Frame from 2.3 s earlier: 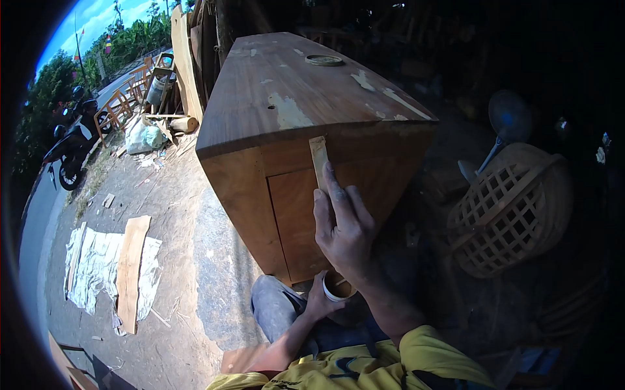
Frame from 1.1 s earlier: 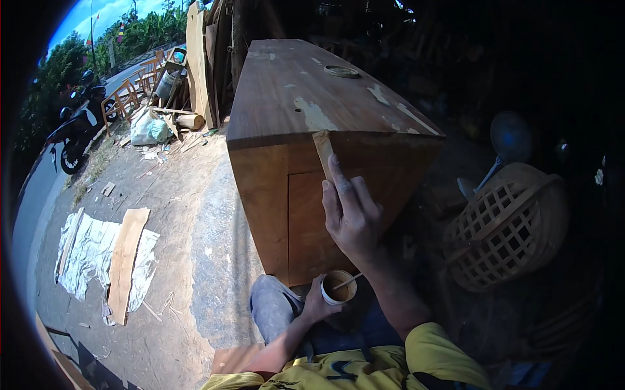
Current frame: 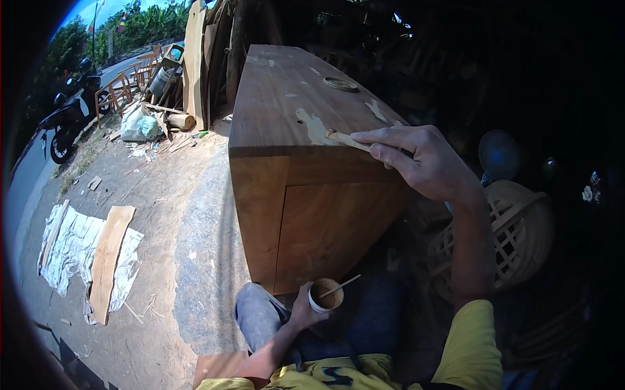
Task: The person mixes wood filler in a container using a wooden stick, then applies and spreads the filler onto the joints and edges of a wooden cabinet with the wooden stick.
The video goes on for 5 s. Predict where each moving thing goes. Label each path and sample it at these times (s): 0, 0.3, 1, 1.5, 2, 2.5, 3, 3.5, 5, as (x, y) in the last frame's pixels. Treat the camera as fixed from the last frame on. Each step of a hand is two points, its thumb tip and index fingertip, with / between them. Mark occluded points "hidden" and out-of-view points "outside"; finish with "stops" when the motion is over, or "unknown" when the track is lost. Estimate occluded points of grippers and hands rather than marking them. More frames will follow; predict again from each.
flat wooden stick: (365, 147) (367, 172) (302, 183) (311, 188) (296, 188) (293, 197) (309, 196) (330, 193) (402, 188)
right hand: (375, 151)/(360, 137) (374, 180)/(362, 153) (302, 202)/(303, 172) (305, 201)/(317, 174) (290, 201)/(305, 171) (288, 207)/(301, 178) (306, 207)/(316, 177) (324, 202)/(337, 176) (395, 200)/(411, 181)

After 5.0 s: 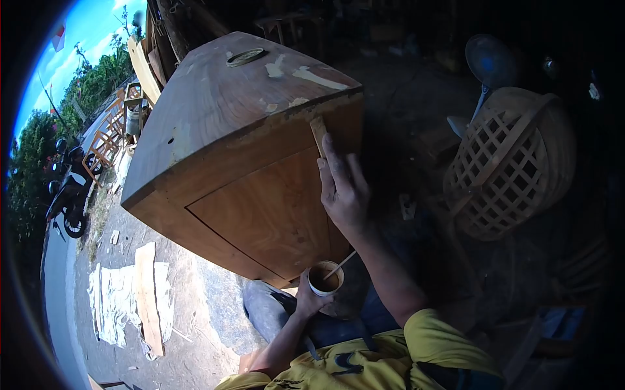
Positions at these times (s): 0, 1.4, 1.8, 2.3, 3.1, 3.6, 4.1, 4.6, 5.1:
flat wooden stick: (323, 150) (337, 171) (337, 165) (331, 165) (336, 162) (337, 174) (325, 154) (337, 163) (335, 160)
right hand: (324, 167)/(329, 138) (335, 180)/(335, 152) (336, 177)/(337, 151) (333, 180)/(332, 154) (338, 174)/(336, 149) (335, 184)/(336, 155) (326, 173)/(324, 144) (336, 178)/(339, 149) (336, 176)/(336, 147)

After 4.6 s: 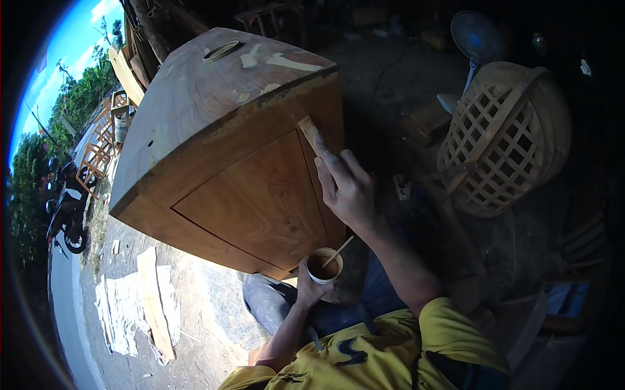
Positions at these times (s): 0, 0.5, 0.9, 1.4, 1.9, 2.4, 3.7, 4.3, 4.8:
flat wooden stick: (317, 147) (314, 144) (317, 142) (322, 161) (379, 237) (376, 250) (360, 253) (320, 250) (180, 235)
white cup of wood filler: (324, 266) (325, 266) (323, 265) (323, 266) (326, 265) (348, 260) (326, 258) (310, 258) (310, 266)
left hand: (337, 281)/(312, 255) (337, 282)/(313, 255) (337, 281)/(311, 254) (337, 281)/(310, 254) (342, 280)/(314, 253) (357, 279)/(328, 245) (337, 277)/(302, 246) (323, 275)/(291, 249) (327, 279)/(294, 252)
right hand: (318, 162)/(317, 133) (318, 161)/(313, 131) (317, 155)/(314, 126) (324, 177)/(320, 150) (386, 238)/(377, 228) (369, 256)/(364, 253) (349, 258)/(344, 254) (325, 255)/(318, 243) (189, 241)/(165, 220)

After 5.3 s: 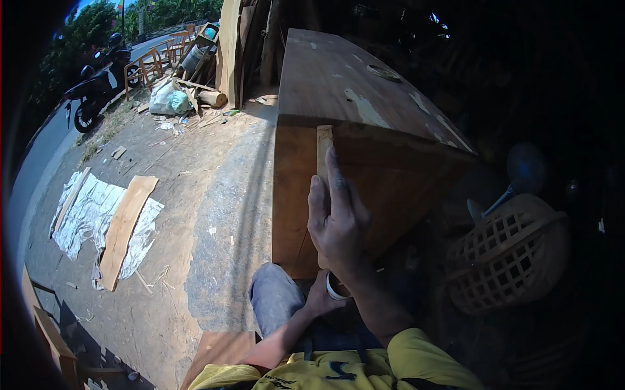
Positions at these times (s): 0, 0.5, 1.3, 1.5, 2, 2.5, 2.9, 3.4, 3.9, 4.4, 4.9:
flat wooden stick: (324, 181) (320, 179) (317, 183) (322, 190) (343, 188) (358, 191) (371, 185) (381, 189) (398, 188) (409, 196) (408, 280)
white cup of wood filler: (338, 286) (339, 284) (338, 285) (338, 285) (342, 285) (343, 286) (344, 288) (344, 286) (346, 282) (352, 279) (364, 284)
left hand: (347, 301)/(336, 266) (346, 302)/(332, 268) (346, 302)/(332, 266) (346, 304)/(333, 267) (346, 303)/(332, 269) (346, 305)/(333, 271) (346, 308)/(335, 272) (349, 305)/(334, 270) (353, 301)/(337, 266) (357, 299)/(343, 264) (368, 304)/(356, 268)
right hand: (316, 185)/(328, 154) (311, 180)/(327, 149) (307, 183)/(325, 148) (314, 188)/(329, 156) (333, 181)/(350, 150) (350, 185)/(368, 155) (362, 184)/(381, 154) (372, 188)/(391, 158) (390, 187)/(408, 160) (402, 209)/(416, 180) (418, 284)/(406, 274)

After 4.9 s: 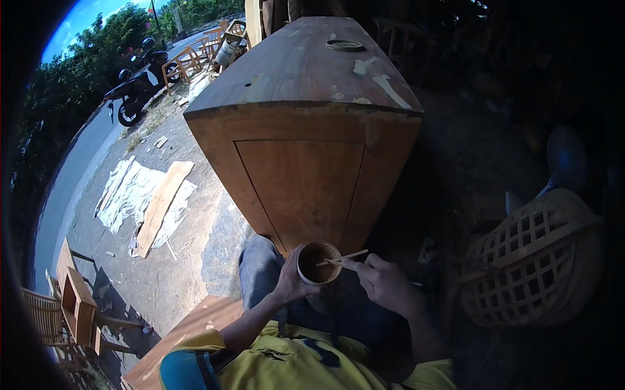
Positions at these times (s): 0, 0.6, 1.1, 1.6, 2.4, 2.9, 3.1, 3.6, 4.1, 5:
flat wooden stick: (350, 265) (388, 271) (378, 274) (361, 265) (233, 174) (212, 158) (209, 157) (205, 159) (195, 159) (196, 133)
white cup of wood filler: (318, 263) (346, 265) (341, 265) (337, 260) (318, 266) (312, 273) (312, 273) (308, 271) (306, 270) (309, 258)
left hand: (323, 285)/(311, 245) (345, 287)/(338, 242) (337, 290)/(331, 243) (335, 284)/(327, 239) (325, 285)/(319, 250) (323, 289)/(320, 254) (323, 289)/(319, 254) (316, 290)/(310, 252) (314, 287)/(308, 250) (313, 279)/(301, 244)
right hand: (365, 274)/(347, 258) (364, 276)/(367, 272) (370, 277)/(366, 270) (368, 268)/(363, 260) (233, 186)/(232, 157) (214, 162)/(212, 137) (208, 160)/(207, 134) (204, 157)/(203, 132) (198, 156)/(191, 133) (206, 137)/(182, 127)

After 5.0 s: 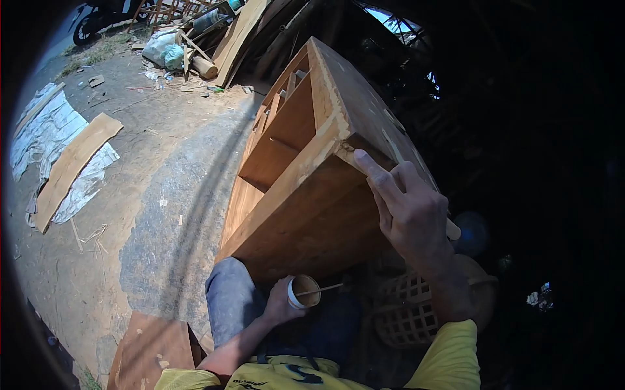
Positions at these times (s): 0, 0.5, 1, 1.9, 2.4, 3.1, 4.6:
flat wooden stick: (383, 178) (411, 155) (407, 80) (344, 182) (357, 185) (373, 192) (365, 202)
right hand: (377, 184)/(360, 153) (385, 148)/(371, 130) (362, 113)/(356, 101) (341, 189)/(356, 162) (347, 193)/(369, 170) (363, 200)/(385, 182) (358, 206)/(379, 188)

